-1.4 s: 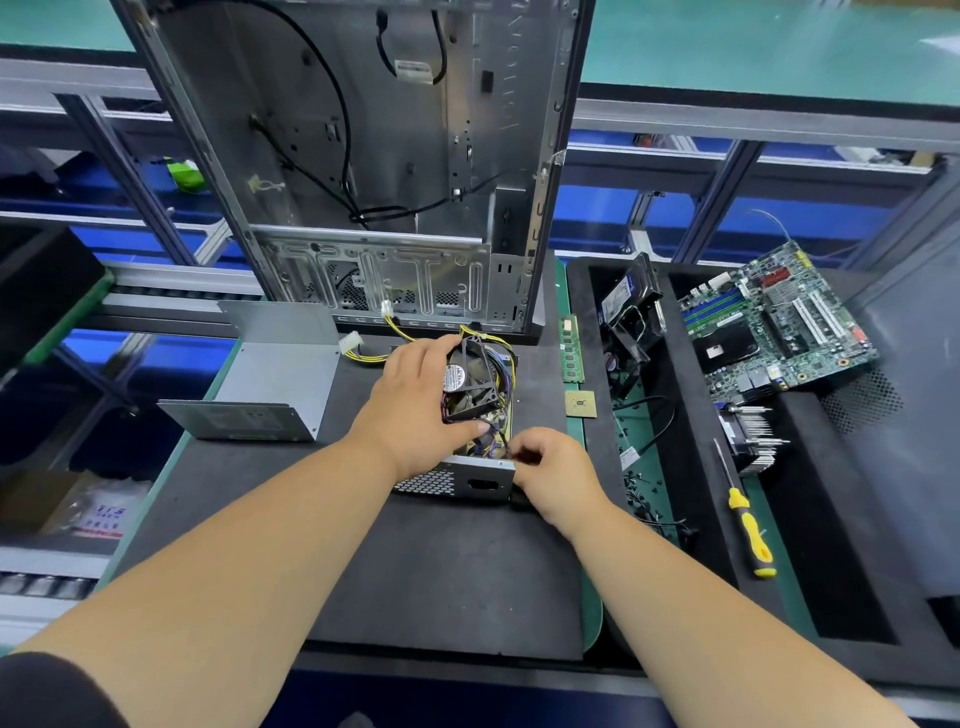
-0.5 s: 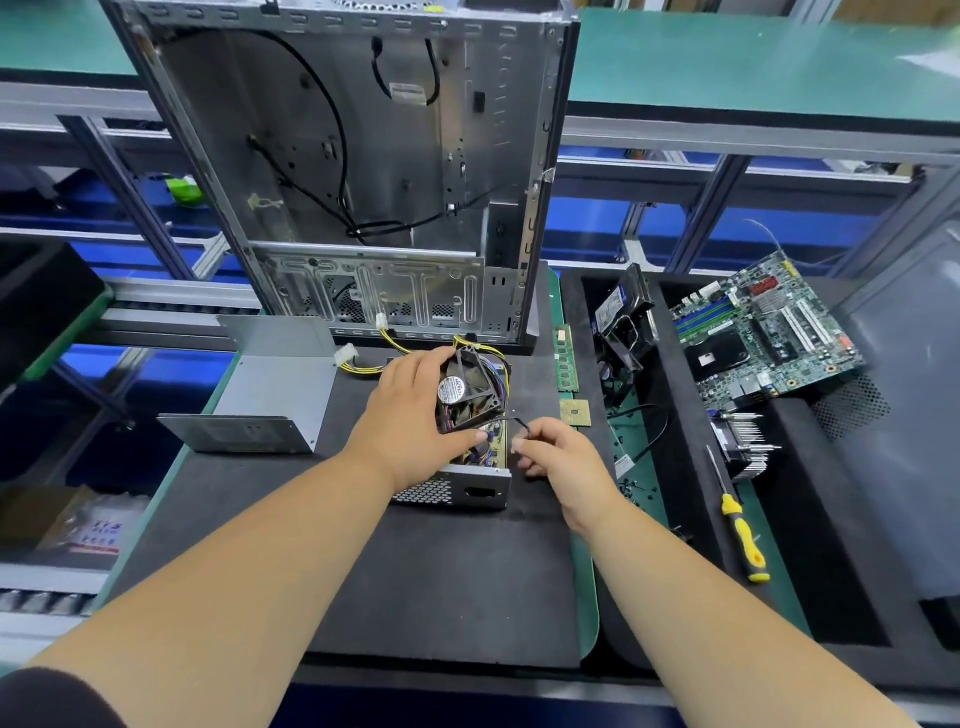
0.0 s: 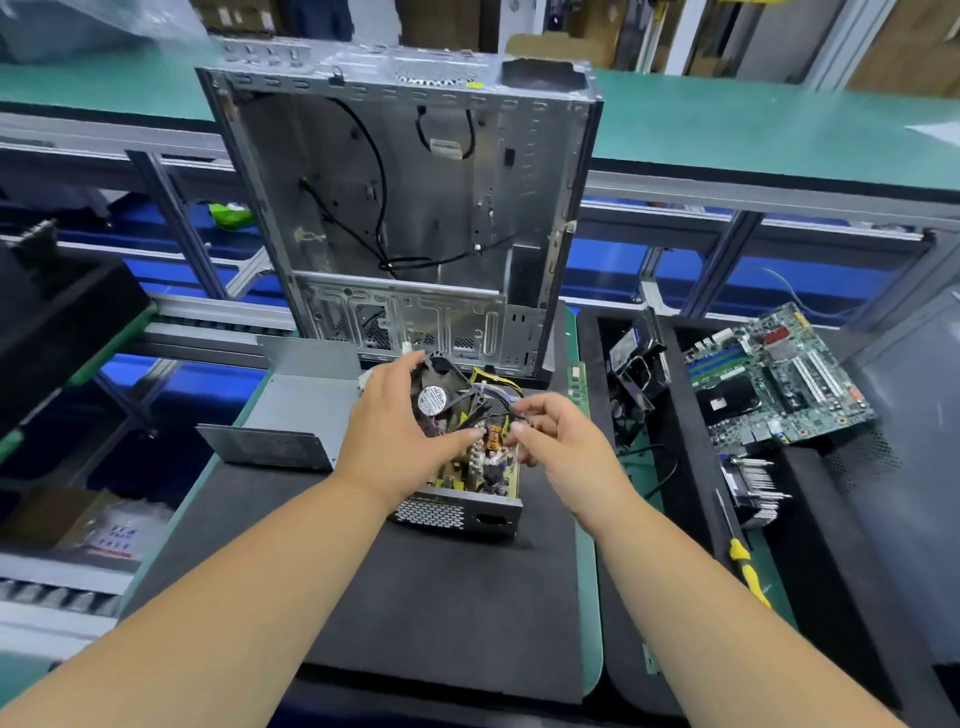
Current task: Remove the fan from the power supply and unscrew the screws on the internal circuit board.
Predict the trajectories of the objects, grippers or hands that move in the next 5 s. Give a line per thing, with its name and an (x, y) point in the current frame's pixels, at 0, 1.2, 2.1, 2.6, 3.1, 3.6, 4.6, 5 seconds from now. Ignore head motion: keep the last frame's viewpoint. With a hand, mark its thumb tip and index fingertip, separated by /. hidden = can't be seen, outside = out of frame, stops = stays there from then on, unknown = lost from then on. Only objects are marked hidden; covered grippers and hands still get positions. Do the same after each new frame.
black cooling fan: (438, 399) (310, 408) (307, 413) (294, 409) stops
yellow and black screwdriver: (742, 558) (742, 558) (742, 558) (742, 558) (743, 561) (744, 565) (661, 431) (575, 404)
left hand: (479, 431)/(425, 351) (283, 371)/(272, 377) (286, 379)/(273, 362) (364, 395)/(374, 380) (563, 465)/(580, 464) (668, 491)/(691, 491) (573, 444)/(593, 443) (469, 417)/(488, 402)
right hand: (515, 426)/(513, 411) (335, 397)/(333, 370) (376, 397)/(373, 371) (469, 373)/(451, 368) (677, 477)/(660, 463) (720, 563)/(734, 518) (676, 434)/(669, 433) (586, 423)/(590, 408)

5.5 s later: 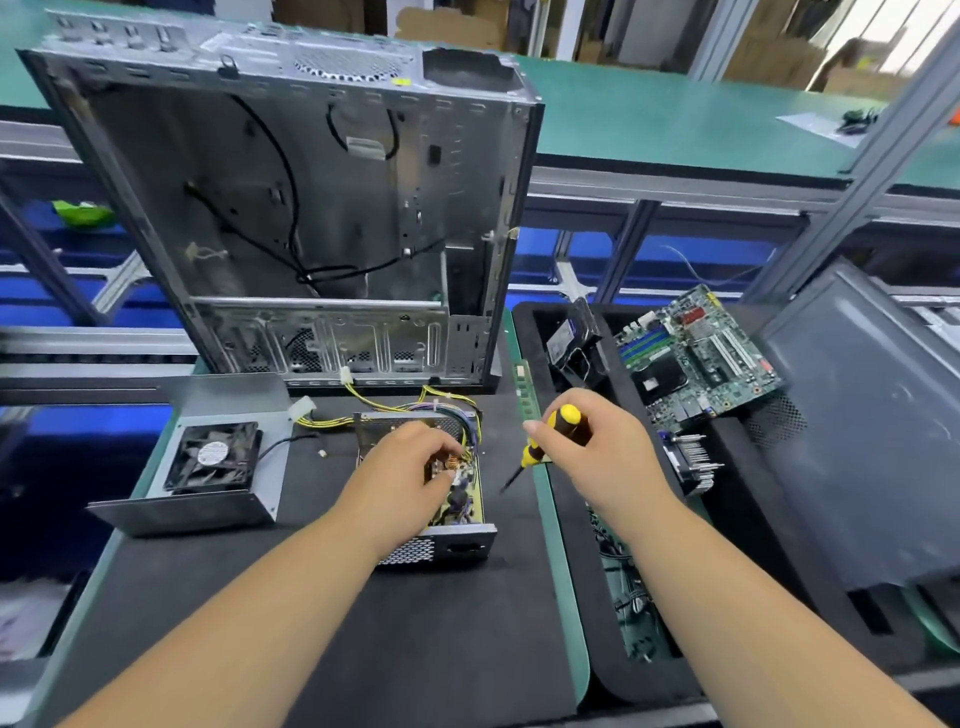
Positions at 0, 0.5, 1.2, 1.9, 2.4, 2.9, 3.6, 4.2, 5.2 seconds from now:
yellow and black screwdriver: (542, 444) (516, 465) (514, 471) (513, 473) (498, 468) (499, 461) (501, 461) (504, 460) (491, 478)
left hand: (450, 470)/(466, 453) (466, 476)/(474, 474) stops
right hand: (531, 424)/(549, 433) (500, 449)/(522, 458) (497, 458)/(517, 466) (497, 463)/(516, 467) (480, 472)/(488, 463) (482, 459)/(500, 448) (483, 460)/(504, 454) (485, 458)/(506, 453) (475, 459)/(491, 455)

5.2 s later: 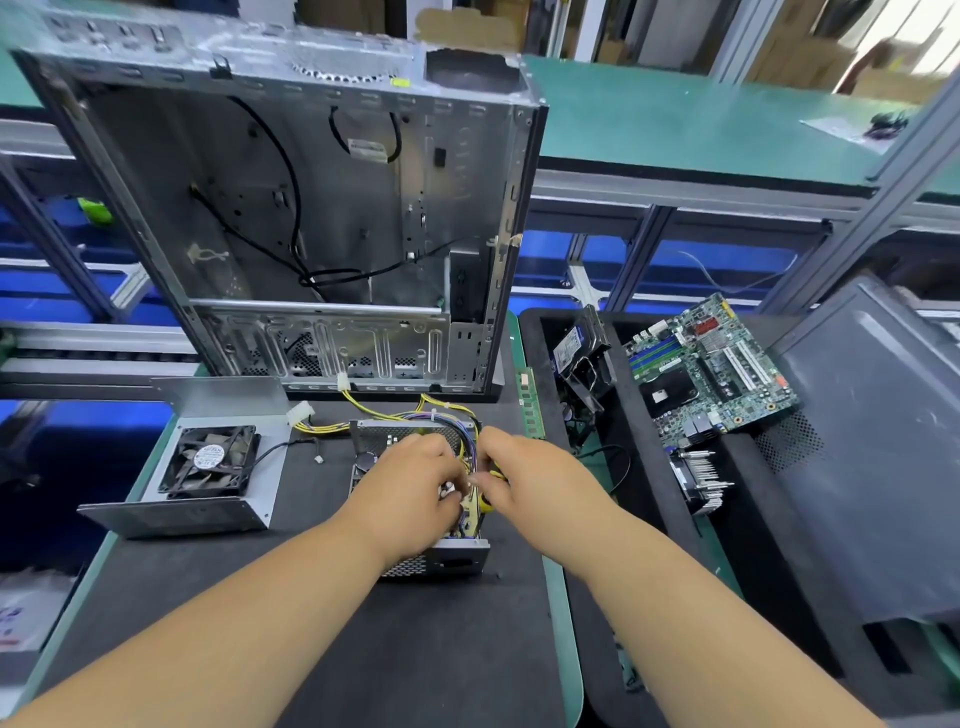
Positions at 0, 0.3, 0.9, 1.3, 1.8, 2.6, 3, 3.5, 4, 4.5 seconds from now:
yellow and black screwdriver: (485, 495) (491, 499) (483, 468) (486, 465) (484, 503) (488, 497) (501, 467) (500, 465) (503, 467) (501, 474)
right hand: (470, 474)/(486, 470) (486, 485)/(485, 481) (464, 469)/(473, 455) (463, 461)/(484, 457) (468, 458)/(483, 462) (474, 464)/(493, 464) (482, 467)/(489, 459) (482, 465)/(489, 460) (484, 468)/(492, 455) (482, 463)/(492, 447)

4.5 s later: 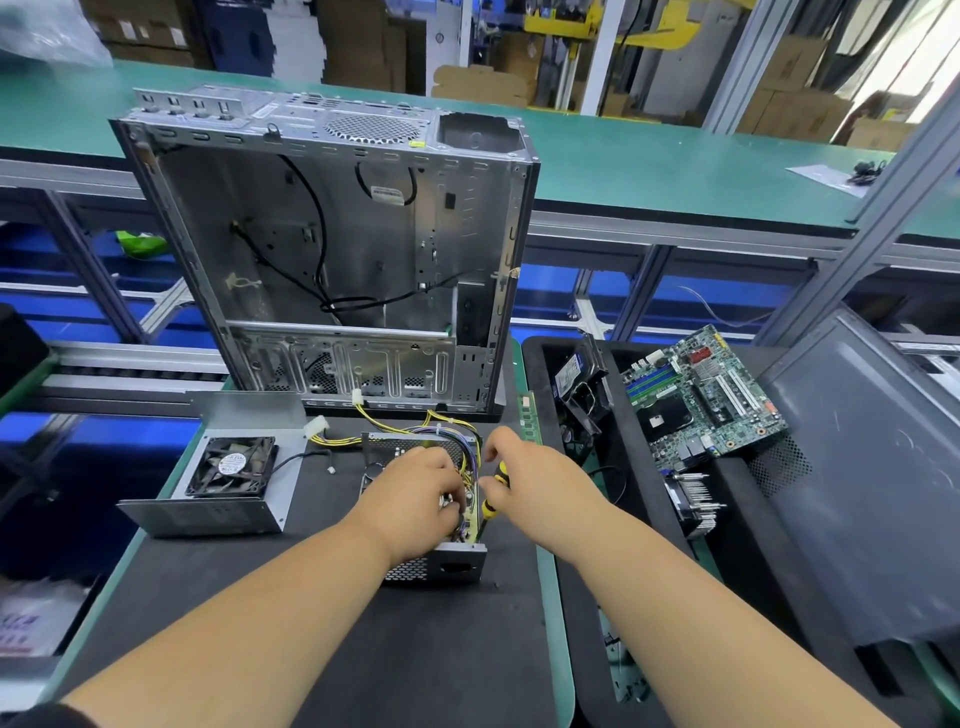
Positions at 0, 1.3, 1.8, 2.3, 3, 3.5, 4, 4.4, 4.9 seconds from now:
right hand: (481, 472)/(491, 458) (486, 479)/(497, 477) (491, 487)/(502, 476) (496, 491)/(502, 481) (476, 477)/(504, 477) (474, 475)/(505, 480) (476, 483)/(498, 485) (494, 489)/(490, 485) (499, 487)/(498, 475)

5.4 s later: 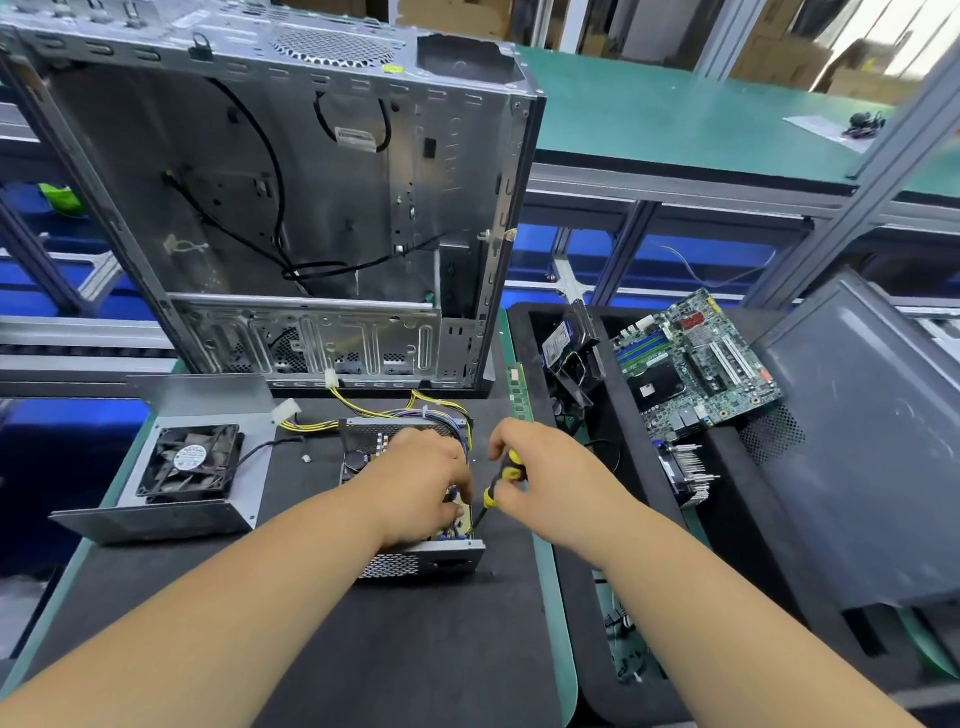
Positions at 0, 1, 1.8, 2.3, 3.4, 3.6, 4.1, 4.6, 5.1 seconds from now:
yellow and black screwdriver: (501, 482) (502, 478) (522, 483) (524, 480) (760, 482) (762, 484) (604, 470) (477, 478) (448, 486)
left hand: (471, 502)/(475, 492) (468, 507)/(479, 495) (470, 502)/(476, 503) (471, 502)/(485, 499) (625, 538)/(646, 530) (606, 533)/(621, 528) (391, 519)/(401, 508) (330, 475)/(328, 438) (333, 463)/(357, 428)
right hand: (497, 478)/(492, 460) (493, 460)/(497, 445) (520, 468)/(525, 462) (522, 460)/(527, 456) (780, 459)/(796, 466) (778, 463)/(797, 467) (608, 452)/(622, 448) (503, 451)/(499, 472) (482, 468)/(479, 485)

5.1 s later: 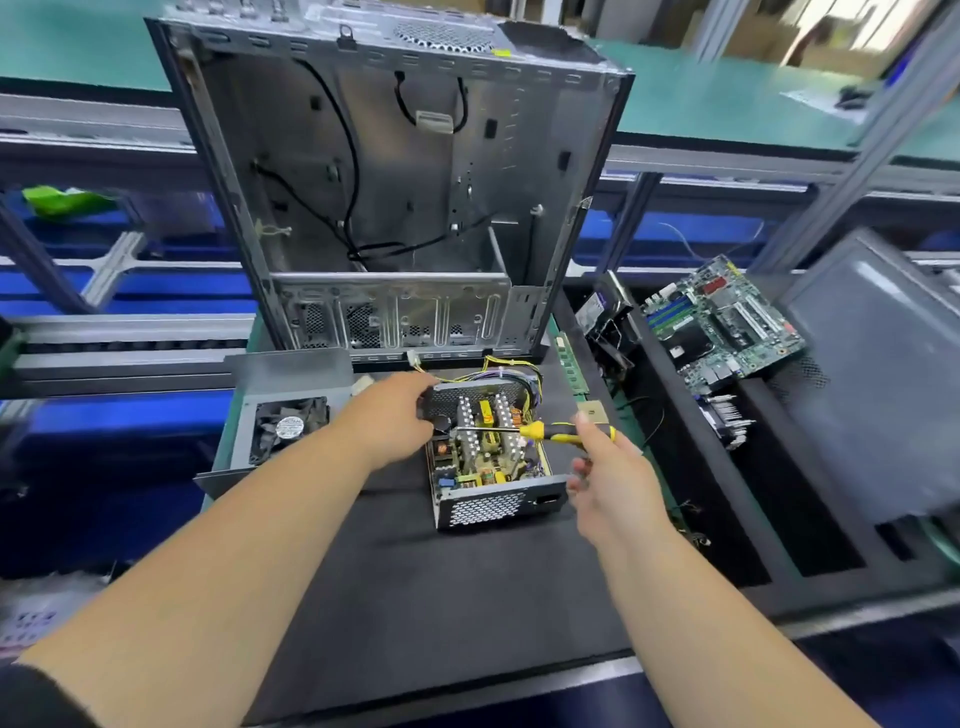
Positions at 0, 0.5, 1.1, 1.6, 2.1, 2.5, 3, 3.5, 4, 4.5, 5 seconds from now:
yellow and black screwdriver: (545, 431) (550, 383) (554, 349) (549, 348) (532, 334) (565, 334) (601, 350) (581, 371) stops
open power supply with circuit board: (489, 449) (482, 458) (521, 446) (525, 441) (525, 441) (525, 441) (528, 447) stops
left hand: (428, 422)/(443, 391) (417, 459)/(421, 439) (488, 492)/(477, 464) (376, 415)/(386, 425) (303, 432)/(248, 426) (319, 412)/(266, 390) (531, 402)/(520, 359) (545, 408)/(544, 389) stops
right hand: (575, 412)/(574, 427) (575, 364)/(577, 377) (572, 326)/(575, 337) (566, 317)/(572, 340) (555, 305)/(555, 326) (584, 306)/(580, 312) (585, 343)/(593, 344) (568, 367)/(577, 358) (571, 366)/(580, 358) (565, 370)/(574, 361) (564, 371)/(573, 362)

